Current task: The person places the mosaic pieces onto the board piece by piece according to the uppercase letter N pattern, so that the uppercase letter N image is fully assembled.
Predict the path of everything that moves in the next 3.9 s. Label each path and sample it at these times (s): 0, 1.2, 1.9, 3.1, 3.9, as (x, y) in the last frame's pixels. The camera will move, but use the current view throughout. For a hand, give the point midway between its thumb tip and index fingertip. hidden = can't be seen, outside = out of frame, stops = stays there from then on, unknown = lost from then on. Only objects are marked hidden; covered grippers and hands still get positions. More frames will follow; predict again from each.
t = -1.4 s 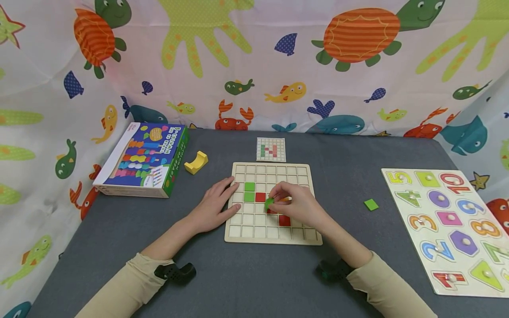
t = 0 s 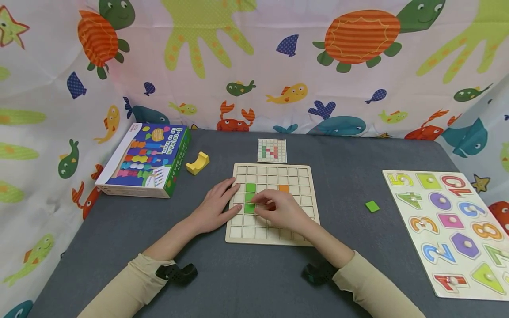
green square mosaic tile: (372, 207) hidden (372, 207) (314, 205) (264, 216)
right hand: (256, 206) (336, 208) (370, 206) (315, 204) (266, 217)

